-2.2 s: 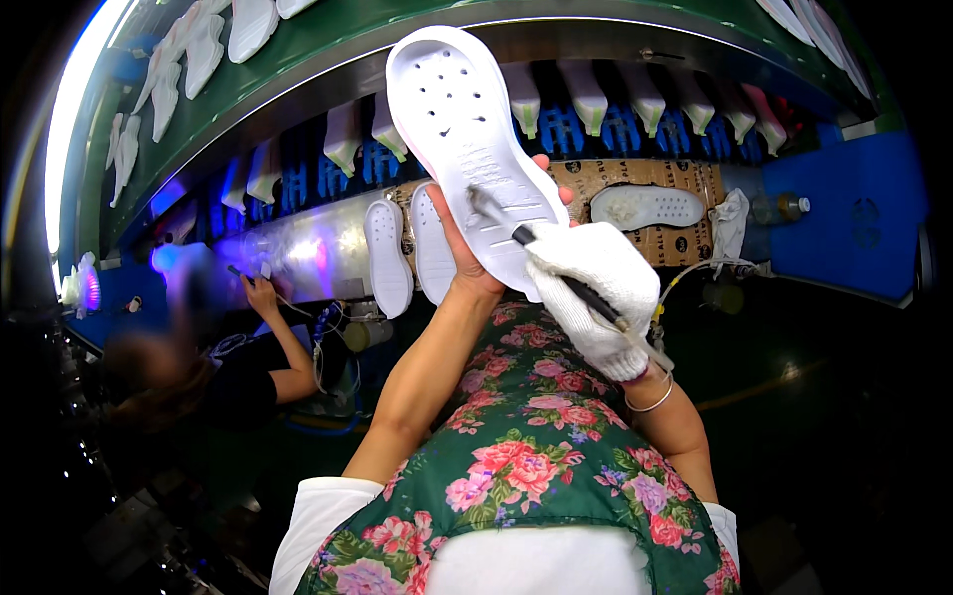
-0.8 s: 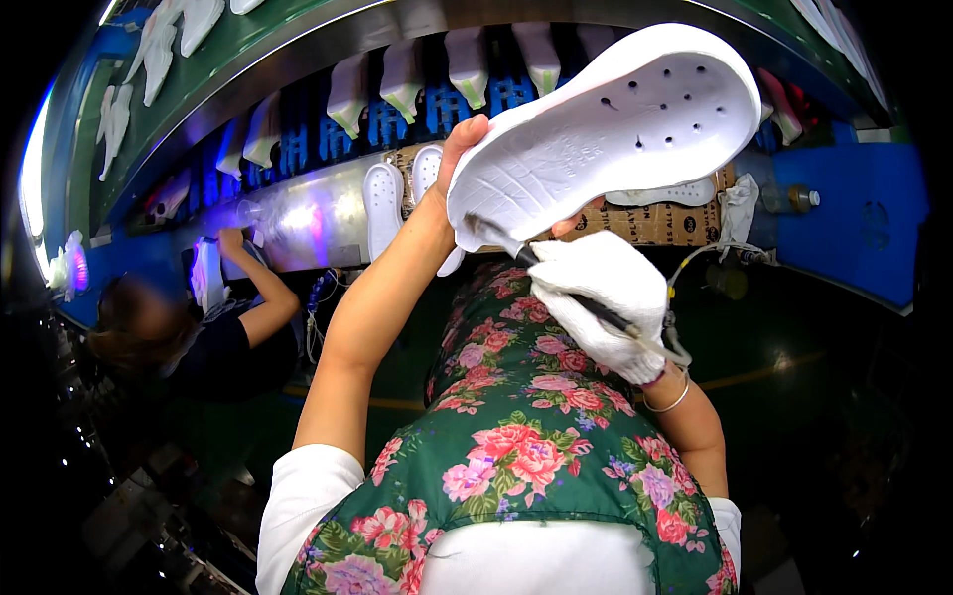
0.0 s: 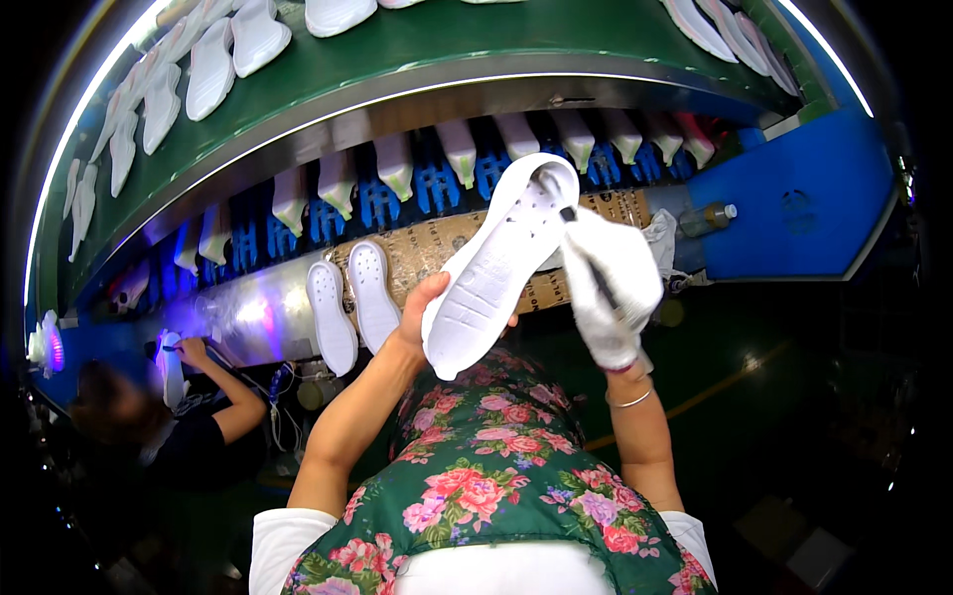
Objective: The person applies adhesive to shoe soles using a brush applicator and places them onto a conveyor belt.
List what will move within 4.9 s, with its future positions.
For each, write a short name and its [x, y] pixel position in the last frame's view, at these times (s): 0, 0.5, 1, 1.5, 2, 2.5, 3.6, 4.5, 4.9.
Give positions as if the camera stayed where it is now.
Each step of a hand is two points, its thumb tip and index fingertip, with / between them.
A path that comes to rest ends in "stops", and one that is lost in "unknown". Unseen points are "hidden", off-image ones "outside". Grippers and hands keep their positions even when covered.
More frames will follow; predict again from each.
adhesive brush with black handle and hose: [578, 238] [587, 314] [569, 325] [532, 307] [532, 270] [387, 332] [376, 325] [393, 331] [369, 352]
white shoe sole: [499, 265] [498, 217] [647, 23] stops
white shoe sole: hidden outside [429, 22] [400, 50] [295, 251] [370, 365] [411, 314] [376, 296] [333, 267]
left hand: [438, 272]/[503, 253] [434, 253]/[504, 219] [615, 16]/[622, 46] [365, 64]/[358, 45] [215, 258]/[230, 227] [324, 303]/[374, 293] [349, 296]/[432, 269] [303, 284]/[390, 249] [274, 278]/[375, 269]
right hand: [569, 248]/[571, 236] [594, 325]/[596, 308] [571, 324]/[574, 310] [531, 308]/[529, 296] [537, 275]/[528, 254] [393, 339]/[384, 318] [391, 330]/[364, 314] [396, 360]/[380, 343] [376, 382]/[352, 375]

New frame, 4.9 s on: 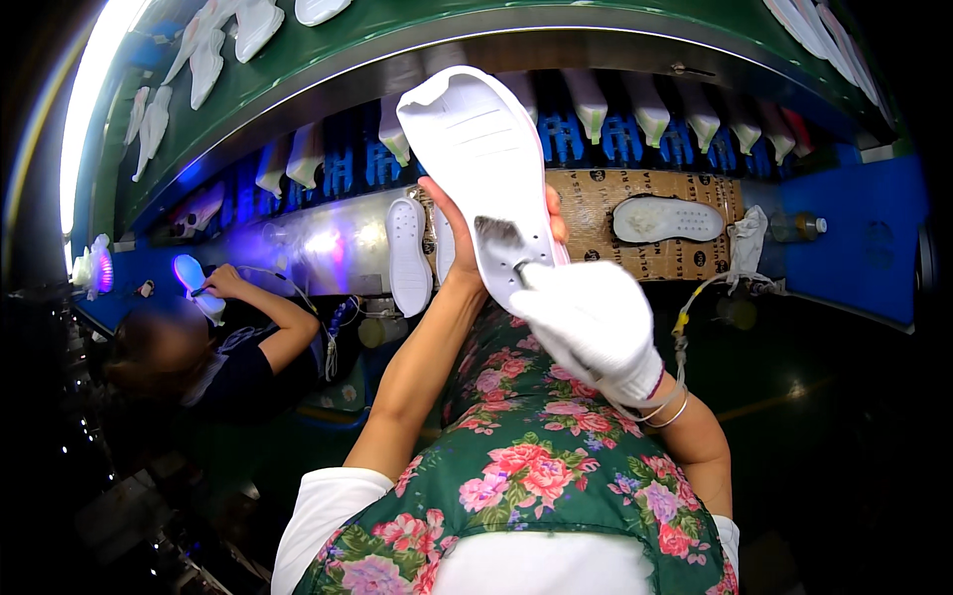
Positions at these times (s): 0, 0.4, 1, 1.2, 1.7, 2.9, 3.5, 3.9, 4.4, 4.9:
adhesive brush with black handle and hose: [539, 286] [523, 322] [530, 311] [526, 338] [539, 310] [582, 287] [606, 264] [587, 276] [574, 217] [569, 228]
white shoe sole: [484, 186] [467, 183] [539, 176] [560, 199] [571, 250] [547, 225] [545, 248] [534, 226] [538, 217] [554, 211]
left hand: [405, 188]/[543, 195] [390, 169]/[506, 140] [463, 126]/[576, 156] [524, 143]/[589, 188] [609, 208]/[582, 220] [547, 151]/[586, 193] [521, 234]/[553, 217] [471, 245]/[549, 199] [483, 233]/[565, 206] [502, 235]/[586, 220]
right hand: [535, 322]/[520, 310] [533, 336]/[526, 326] [535, 337]/[516, 317] [535, 350]/[517, 337] [540, 338]/[527, 324] [584, 295]/[582, 271] [583, 268]/[581, 248] [581, 287]/[585, 259] [575, 255]/[572, 211] [564, 256]/[564, 222]

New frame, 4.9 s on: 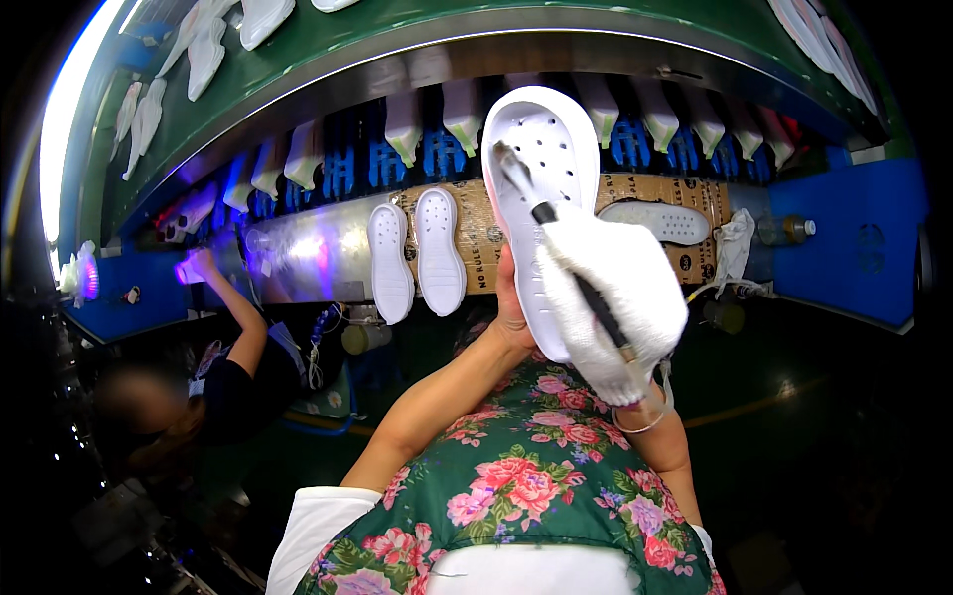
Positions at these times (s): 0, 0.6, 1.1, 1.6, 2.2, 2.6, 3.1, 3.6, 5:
adhesive brush with black handle and hose: [558, 238] [548, 257] [584, 245] [550, 287] [555, 305] [568, 313] [588, 311] [604, 325] [591, 317]
white shoe sole: [543, 216] [544, 213] [547, 212] [534, 185] [529, 159] [547, 160] [615, 169] [621, 188] [633, 187]
left hand: [493, 240]/[575, 225] [498, 238]/[578, 229] [491, 227]/[571, 204] [465, 200]/[581, 183] [439, 171]/[569, 151] [438, 161]/[580, 143] [525, 170]/[606, 140] [550, 164]/[613, 167] [549, 168]/[629, 161]
right hand: [553, 264]/[554, 233] [549, 289]/[544, 257] [581, 263]/[589, 237] [558, 303]/[557, 287] [561, 314]/[558, 298] [572, 326]/[570, 303] [585, 337]/[583, 320] [605, 346]/[612, 324] [595, 337]/[597, 316]

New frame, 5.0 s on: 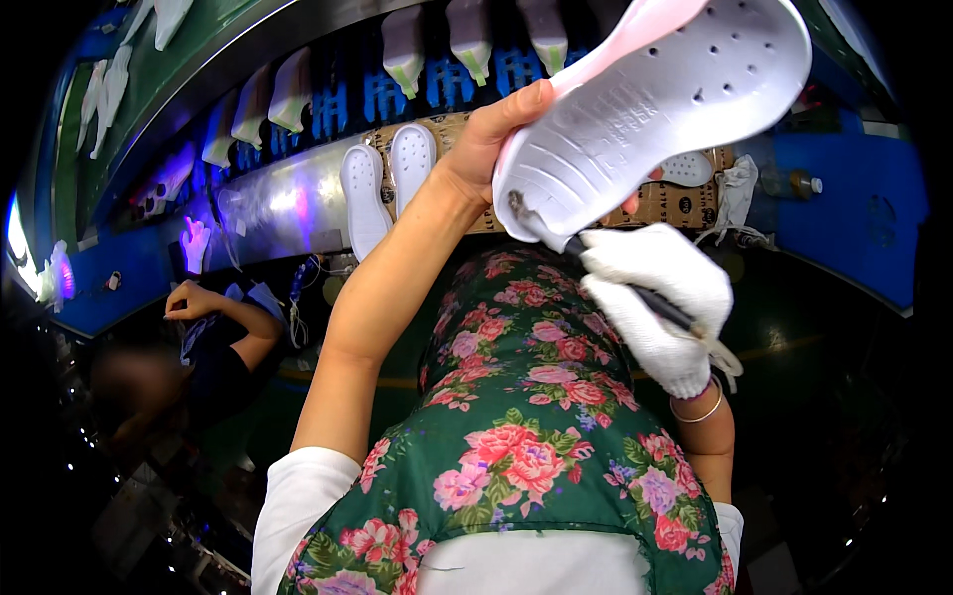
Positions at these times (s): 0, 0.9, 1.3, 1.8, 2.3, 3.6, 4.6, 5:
adhesive brush with black handle and hose: [593, 260] [679, 228] [691, 252] [617, 246] [668, 195] [457, 164] [415, 223] [387, 279]
white shoe sole: [640, 112] [580, 143] outside hidden hidden hidden hidden hidden
white shoe sole: hidden hidden outside outside outside [452, 219] [393, 169] [347, 144]
left hand: [538, 82]/[634, 85] [506, 136]/[593, 144] outside unknown
right hand: [597, 284]/[600, 259] [687, 246]/[693, 220] [694, 256]/[701, 239] [631, 246]/[632, 232] [683, 204]/[680, 184] [467, 192]/[437, 169] [431, 254]/[402, 235] [406, 299]/[372, 289]

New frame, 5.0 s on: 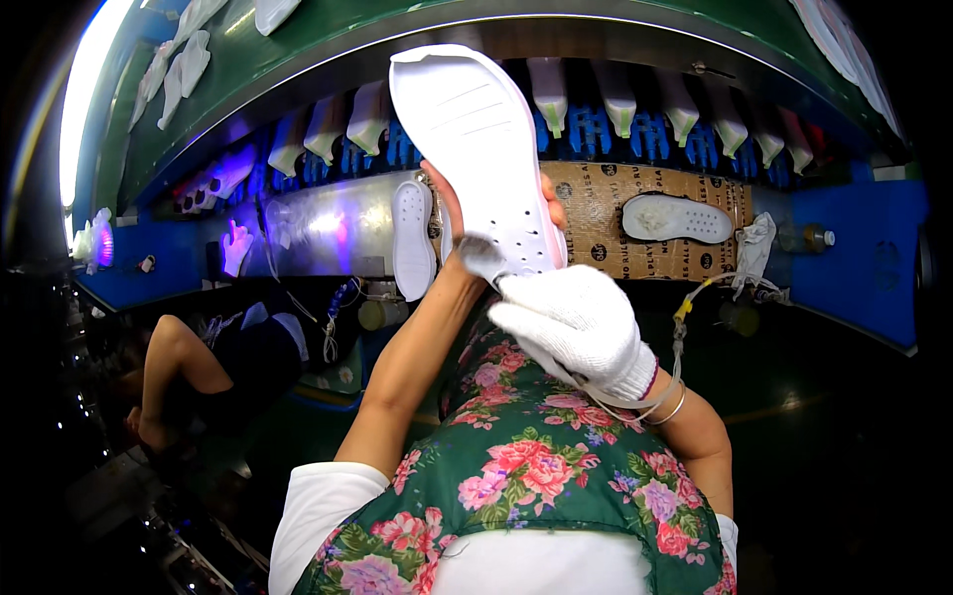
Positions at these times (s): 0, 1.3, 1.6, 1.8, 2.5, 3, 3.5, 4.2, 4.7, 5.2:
adhesive brush with black handle and hose: [521, 297] [533, 311] [538, 299] [546, 307] [608, 229] [603, 255] [600, 218] [577, 237] [593, 230] [603, 248]
white shoe sole: [479, 167] [576, 221] [566, 222] [568, 216] [559, 192] [542, 221] [557, 226] [571, 208] [573, 212] [566, 195]
left hand: [414, 169]/[543, 181] [583, 163]/[576, 190] [589, 176]/[577, 173] [592, 165]/[579, 175] [541, 188]/[581, 174] [468, 204]/[546, 190] [511, 226]/[591, 207] [520, 215]/[609, 197] [515, 217]/[605, 203] [503, 201]/[591, 177]
right hand: [530, 320]/[513, 304] [541, 336]/[523, 324] [546, 325]/[531, 311] [556, 327]/[543, 315] [611, 237]/[612, 214] [596, 268]/[597, 244] [599, 257]/[594, 217] [574, 272]/[572, 240] [585, 252]/[591, 221] [599, 271]/[606, 247]

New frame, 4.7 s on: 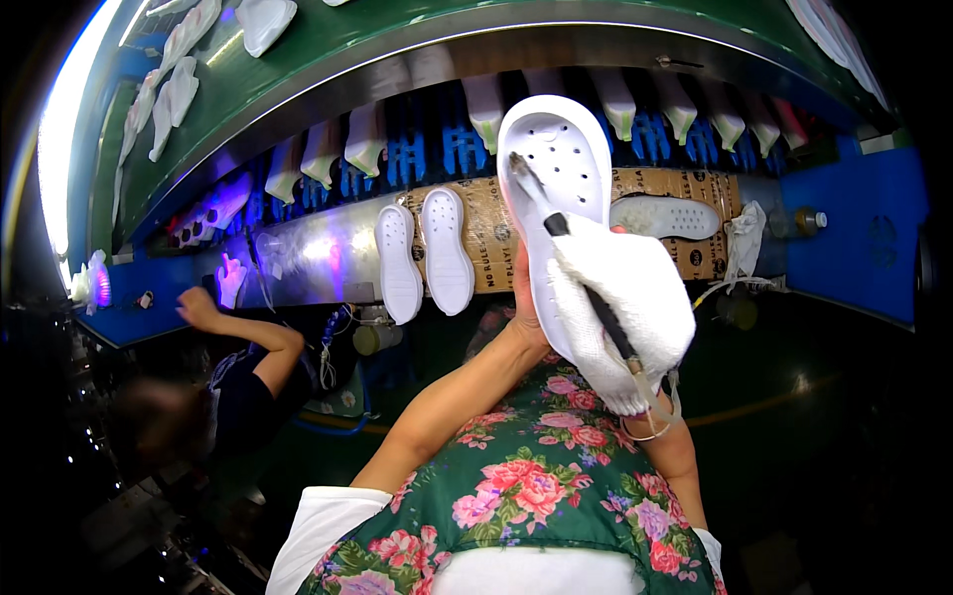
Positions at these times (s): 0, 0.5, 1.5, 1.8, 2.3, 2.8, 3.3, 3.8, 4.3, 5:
adhesive brush with black handle and hose: [566, 245] [581, 263] [588, 292] [571, 302] [581, 305] [604, 303] [597, 313] [589, 358] [638, 299] [745, 297]
white shoe sole: [557, 223] [547, 207] [540, 160] [551, 149] [592, 172] [612, 183] [622, 180] [584, 165] [600, 177] [632, 171]
left hand: [498, 234]/[590, 211] [483, 218]/[572, 186] [460, 170]/[594, 158] [464, 149]/[583, 119] [543, 135]/[613, 149] [560, 147]/[628, 160] [540, 161]/[635, 171] [503, 159]/[615, 135] [529, 166]/[624, 158] [548, 190]/[667, 151]
right hand: [561, 269]/[561, 238] [579, 287]/[584, 262] [578, 324]/[569, 306] [571, 329]/[568, 315] [574, 340]/[563, 319] [603, 330]/[599, 309] [597, 337]/[597, 315] [597, 358]/[598, 334] [653, 305]/[647, 279] [747, 306]/[754, 285]

